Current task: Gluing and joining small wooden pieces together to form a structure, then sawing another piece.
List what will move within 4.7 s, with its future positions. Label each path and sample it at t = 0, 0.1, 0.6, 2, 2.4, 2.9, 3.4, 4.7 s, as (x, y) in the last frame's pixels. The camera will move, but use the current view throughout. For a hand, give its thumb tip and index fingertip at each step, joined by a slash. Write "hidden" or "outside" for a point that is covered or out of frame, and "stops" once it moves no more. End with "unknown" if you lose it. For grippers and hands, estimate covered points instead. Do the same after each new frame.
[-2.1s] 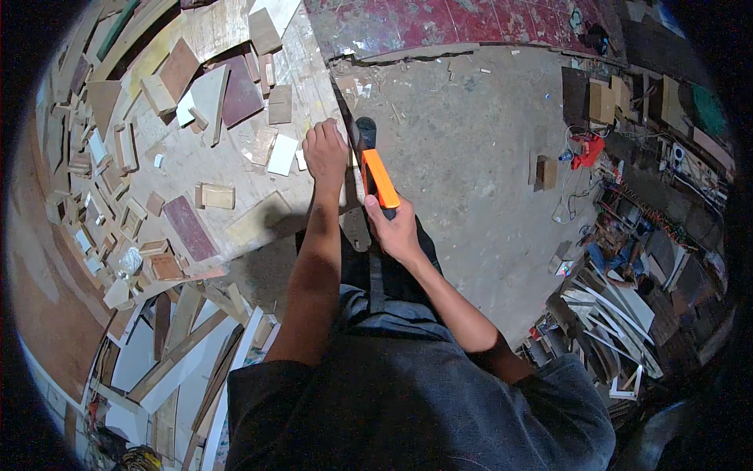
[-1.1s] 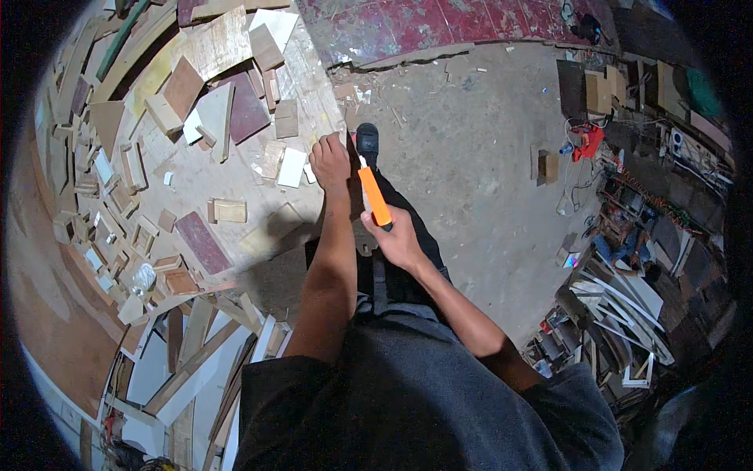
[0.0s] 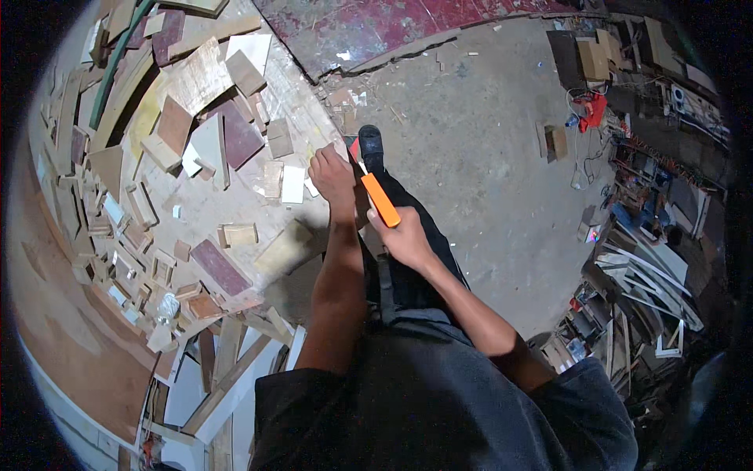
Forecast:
hand saw with orange handle: (364, 172) (361, 167) (371, 170) (378, 127) (421, 129) (430, 155) (409, 190) (291, 199)
pale square plywood block: hidden hidden hidden (354, 171) (359, 173) (361, 177) (334, 213) (242, 358)
left hand: (334, 149)/(332, 146) (331, 149)/(329, 144) (331, 149)/(327, 143) (331, 148)/(328, 142) (347, 149)/(341, 149) (364, 154)/(352, 163) (288, 194)/(314, 205) (194, 378)/(214, 364)
right hand: (369, 215)/(376, 223) (364, 210)/(372, 219) (363, 209)/(370, 216) (392, 169)/(400, 184) (427, 166)/(429, 190) (438, 190)/(441, 210) (410, 244)/(422, 246) (261, 318)/(263, 304)

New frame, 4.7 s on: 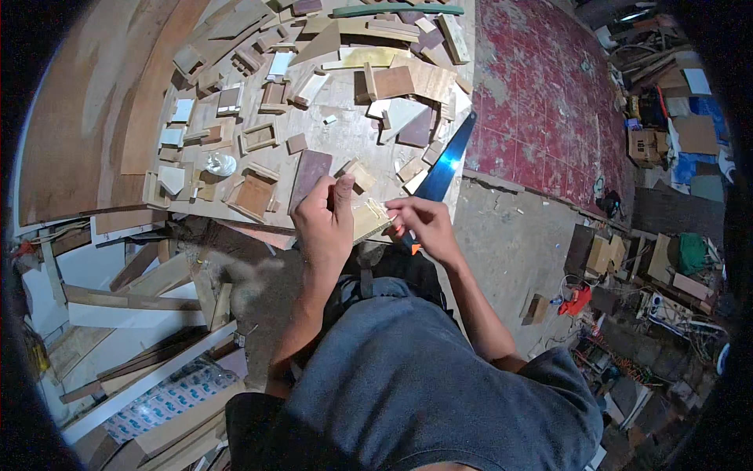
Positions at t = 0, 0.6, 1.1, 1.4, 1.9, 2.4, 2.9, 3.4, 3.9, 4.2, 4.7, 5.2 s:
hand saw with orange handle: (440, 179) (440, 179) (440, 179) (440, 179) (440, 179) (440, 179) (440, 179) (434, 182) (438, 185) (478, 225) (472, 222) (454, 203)
pale square plywood block: (365, 219) (408, 238) (412, 243) (413, 247) (380, 224) (397, 197) (410, 176) stops
tiny pale wood strip: (378, 210) (419, 228) (423, 232) (425, 234) (440, 241) (438, 232) (427, 237) (416, 243) (423, 239) (438, 225) (448, 212) (445, 213)
left hand: (347, 175)/(341, 198) (424, 215)/(388, 230) (424, 218)/(400, 236) (421, 220)/(403, 234) (386, 193)/(365, 218) (419, 180)/(414, 187) (422, 241)/(420, 236) (414, 244)/(411, 243) (419, 238)/(418, 238) (436, 223)/(434, 223) (445, 212)/(443, 211) (445, 214)/(438, 215)
right hand: (390, 215)/(390, 212) (421, 229)/(423, 244) (430, 233)/(430, 250) (432, 236)/(433, 255) (449, 228)/(437, 241) (440, 244)/(443, 246) (435, 239)/(437, 242) (396, 242)/(410, 225) (407, 240)/(417, 231) (454, 256)/(462, 259) (465, 235)/(464, 239) (448, 213)/(447, 220)

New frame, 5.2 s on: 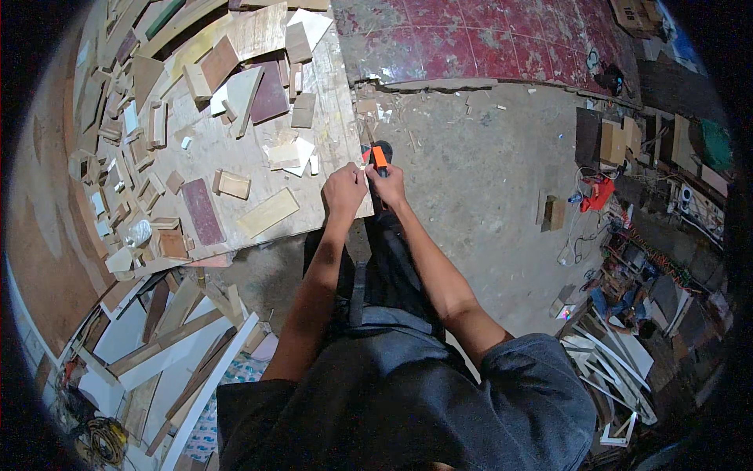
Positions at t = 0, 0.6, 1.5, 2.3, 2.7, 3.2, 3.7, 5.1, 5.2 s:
tiny pale wood strip: (362, 168) (363, 162) hidden hidden hidden hidden (376, 171) (376, 198) (377, 199)
left hand: (362, 171)/(356, 173) (347, 147)/(346, 139) (342, 147)/(337, 140) (340, 149)/(337, 142) (342, 149)/(339, 141) (342, 148)/(339, 142) (375, 175)/(374, 183) (372, 206)/(379, 208) (372, 206)/(380, 208)
right hand: (369, 165)/(372, 173) (368, 165)/(370, 163) (397, 196)/(397, 212) (389, 193)/(388, 208) (389, 190)/(388, 202) (367, 165)/(371, 166) (383, 174)/(384, 182) (382, 204)/(384, 199) (382, 204)/(384, 198)

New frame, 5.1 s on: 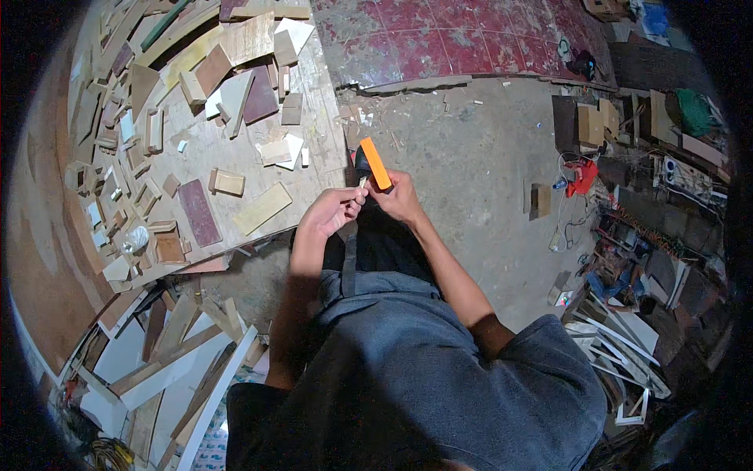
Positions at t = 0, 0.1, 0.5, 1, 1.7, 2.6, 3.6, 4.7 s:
hand saw with orange handle: (365, 139) (367, 137) (396, 128) (371, 135) (375, 135) (370, 154) (359, 170) (364, 148)
tiny pale wood strip: (362, 183) (363, 183) (343, 192) (354, 187) (371, 181) (350, 150) hidden hidden
left hand: (360, 190)/(367, 192) (360, 190)/(367, 192) (338, 203)/(345, 203) (358, 189)/(365, 183) (359, 177)/(361, 174) (342, 145)/(341, 148) (343, 154)/(342, 152) (342, 160)/(343, 158)
right hand: (368, 187)/(370, 183) (369, 186)/(370, 181) (387, 170)/(393, 167) (372, 189)/(374, 175) (374, 186)/(381, 189) (371, 175)/(374, 185) (360, 210)/(366, 211) (359, 179)/(366, 187)

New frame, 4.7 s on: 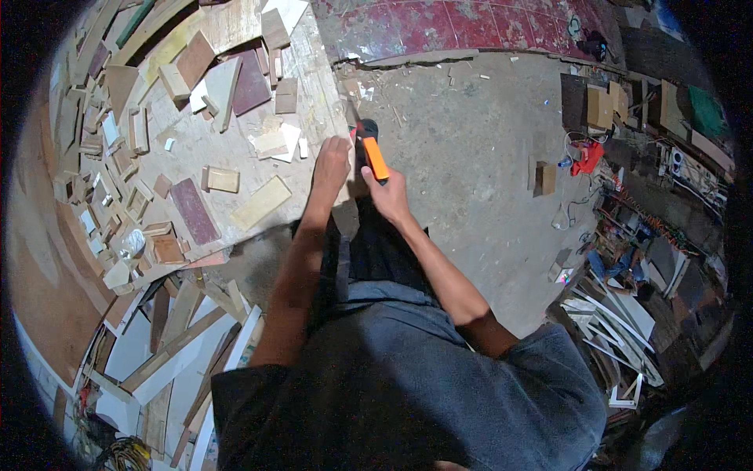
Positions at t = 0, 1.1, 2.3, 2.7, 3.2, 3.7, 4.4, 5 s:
hand saw with orange handle: (366, 138) (381, 143) (313, 139) (322, 130) (319, 130) (324, 129) (316, 133) (272, 170)
pale square plywood block: (271, 144) (271, 144) (271, 144) (271, 144) (271, 144) (271, 144) (261, 143) (265, 244)
tiny pale wood strip: hidden (324, 169) (246, 262) (254, 277) (249, 252) hidden hidden hidden
left hand: (341, 148)/(343, 145) (320, 176)/(320, 166) (242, 269)/(240, 262) (251, 281)/(252, 279) (247, 258)/(245, 253) (260, 186)/(247, 176) (261, 150)/(258, 142) (267, 241)/(265, 229)
right hand: (361, 172)/(368, 180) (377, 189)/(387, 193) (324, 209)/(326, 200) (334, 205)/(335, 187) (337, 209)/(333, 193) (334, 211)/(335, 193) (326, 215)/(326, 196) (282, 220)/(282, 214)

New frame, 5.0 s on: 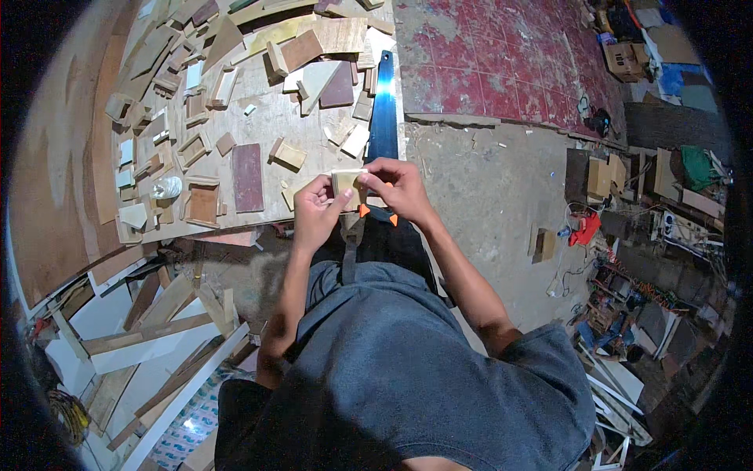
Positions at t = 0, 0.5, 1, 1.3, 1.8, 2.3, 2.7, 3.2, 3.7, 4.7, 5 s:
hand saw with orange handle: (382, 135) (382, 135) (382, 135) (382, 135) (382, 135) (382, 135) (382, 135) (386, 140) (444, 165) (427, 142) (419, 140)
pale square plywood block: (346, 190) (332, 194) (345, 176) (356, 173) (352, 193) (360, 179) (349, 192) (359, 190) (381, 179) (396, 163) (397, 162)
left hand: (347, 190)/(346, 182) (334, 194)/(335, 188) (340, 201)/(342, 195) (327, 203)/(334, 206) (323, 186)/(325, 183) (363, 203)/(360, 192) (350, 194)/(348, 187) (358, 193)/(337, 168) (382, 181)/(373, 164) (401, 171)/(389, 154) (401, 170)/(389, 153)
right hand: (363, 178)/(362, 176) (352, 189)/(353, 186) (361, 174)/(362, 169) (373, 170)/(373, 167) (365, 177)/(360, 172) (370, 176)/(371, 174) (379, 189)/(386, 179) (371, 215)/(378, 201) (416, 226)/(424, 222) (407, 167)/(411, 165) (403, 166)/(407, 165)

